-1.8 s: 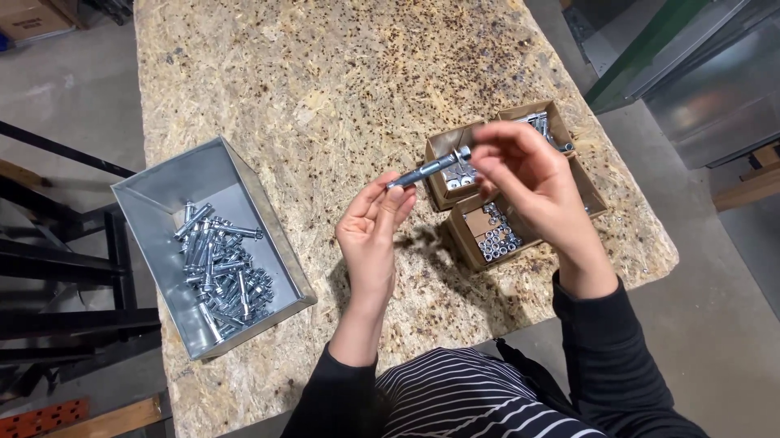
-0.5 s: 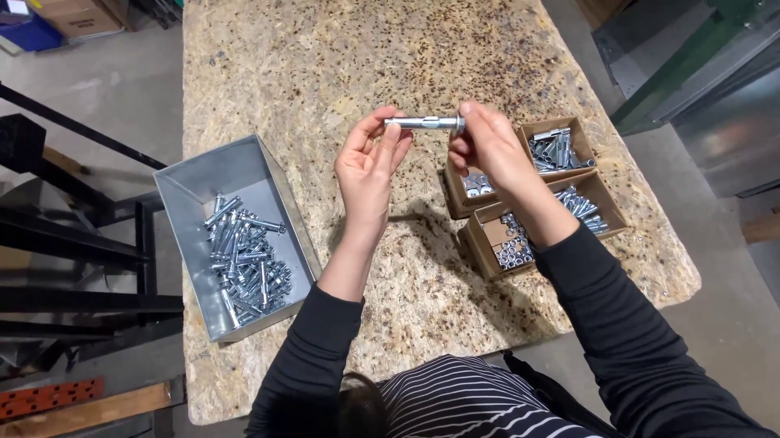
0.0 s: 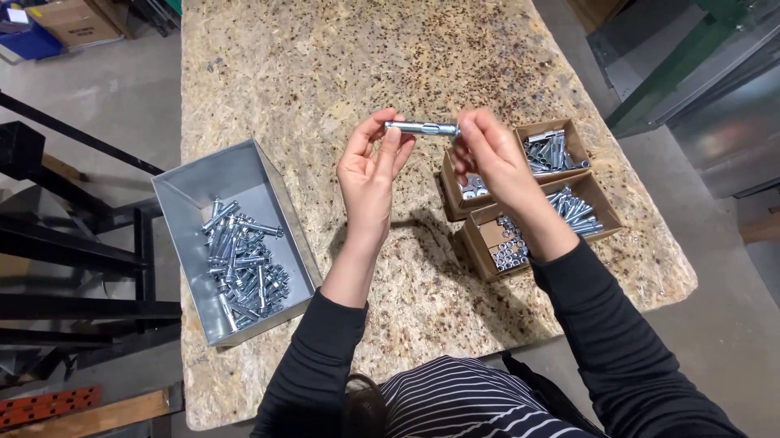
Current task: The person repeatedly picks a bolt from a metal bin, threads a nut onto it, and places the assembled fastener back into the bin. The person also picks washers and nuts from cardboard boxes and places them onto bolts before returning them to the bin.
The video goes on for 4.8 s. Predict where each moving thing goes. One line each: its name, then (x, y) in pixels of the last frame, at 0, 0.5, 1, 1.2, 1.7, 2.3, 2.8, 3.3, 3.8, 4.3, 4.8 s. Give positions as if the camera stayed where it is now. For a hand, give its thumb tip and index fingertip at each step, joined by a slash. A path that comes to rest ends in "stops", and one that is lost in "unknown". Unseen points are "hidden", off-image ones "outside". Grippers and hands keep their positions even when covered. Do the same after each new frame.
assembled sleeve anchor bolt: (424, 128) (425, 130) (432, 131) (432, 136) (423, 149) (253, 207) hidden hidden hidden hidden hidden
left hand: (394, 130)/(390, 112) (393, 133)/(391, 111) (399, 134)/(397, 113) (414, 140)/(406, 123) (417, 149)/(411, 134) (241, 184)/(232, 187) (284, 234)/(278, 236) (286, 200)/(276, 192) (417, 173)/(413, 157) (460, 170)/(458, 156) (461, 171)/(458, 155)
right hand: (465, 129)/(453, 129) (464, 140)/(458, 134) (473, 133)/(457, 148) (476, 126)/(467, 158) (460, 136)/(451, 168) (396, 190)/(401, 207) (378, 190)/(385, 206) (462, 180)/(461, 194) (612, 158)/(609, 161) (566, 202)/(570, 197) (563, 194)/(569, 192)

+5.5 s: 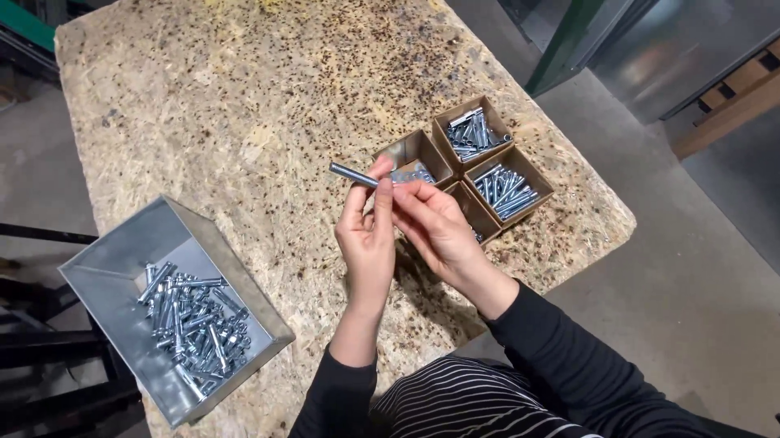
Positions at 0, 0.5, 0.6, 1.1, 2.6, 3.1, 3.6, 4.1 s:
steel bolt: (361, 178) (318, 178) (333, 175) (368, 188) (372, 168) (333, 170) (334, 171) (344, 172)
slotted metal sleeve: hidden hidden hidden hidden (374, 165) (333, 170) (334, 171) (344, 172)
left hand: (389, 185)/(385, 159) (316, 202)/(327, 174) (317, 204)/(323, 178) (338, 207)/(351, 198) (349, 199)/(360, 185) (312, 206)/(317, 189) (307, 209)/(316, 191) (319, 209)/(326, 192)
right hand: (400, 190)/(395, 190) (471, 128)/(470, 126) (480, 124)/(481, 121) (474, 141)/(488, 133) (371, 184)/(360, 130) (413, 177)/(409, 172) (415, 170)/(413, 170) (389, 156)/(387, 148)

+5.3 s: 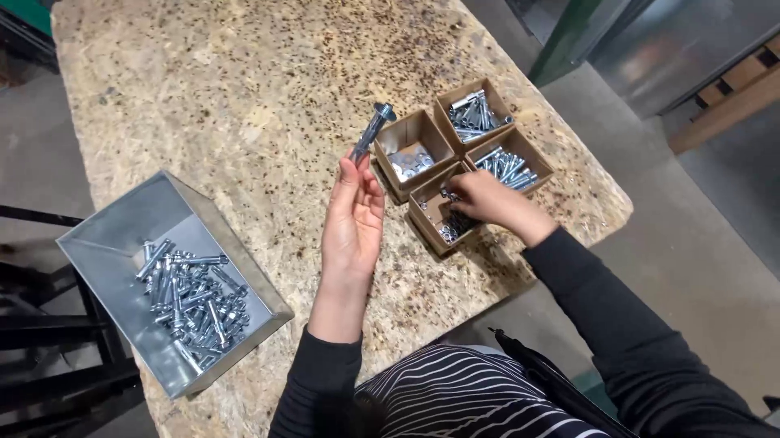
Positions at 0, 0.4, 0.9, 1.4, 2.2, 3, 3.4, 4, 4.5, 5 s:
steel bolt: (370, 134) (372, 141) (363, 146) (358, 143) (325, 158) (320, 157) (328, 166) (325, 169) (317, 164) (317, 167)
slotted metal sleeve: (369, 135) (371, 142) (362, 147) (357, 145) (324, 159) (320, 157) (328, 166) (325, 169) (317, 164) (317, 167)
flat metal washer: (385, 112) (388, 117) (378, 124) (373, 119) (340, 134) (342, 133) (353, 142) (350, 147) stops
hex nut: hidden hidden hidden hidden (334, 114) (334, 132) (353, 139) (355, 144) (347, 140) (349, 143)
left hand: (342, 167)/(355, 155) (345, 174)/(356, 160) (334, 182)/(346, 166) (332, 177)/(343, 162) (300, 199)/(305, 179) (295, 190)/(291, 173) (307, 194)/(299, 177) (301, 196)/(293, 179) (292, 189)/(284, 173) (293, 188)/(283, 171)
right hand: (453, 207)/(453, 198) (447, 208)/(443, 196) (450, 197)/(448, 198) (448, 216)/(445, 205) (334, 122)/(318, 102) (337, 139)/(322, 122) (348, 119)/(354, 149) (366, 126)/(359, 160) (357, 117)/(361, 164) (367, 124)/(358, 155)

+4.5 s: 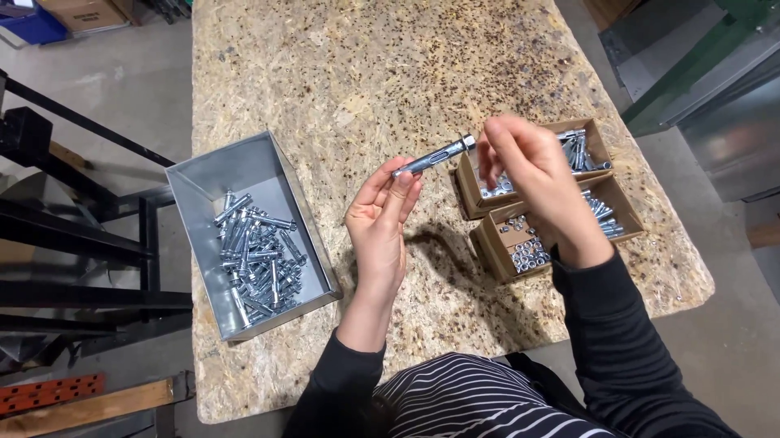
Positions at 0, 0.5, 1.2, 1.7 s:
left hand: (404, 175)/(398, 158) (409, 175)/(401, 157) (414, 174)/(408, 162) (412, 162)/(410, 146)
right hand: (493, 123)/(479, 168) (498, 132)/(477, 159) (479, 150)/(471, 146) (475, 145)/(462, 146)

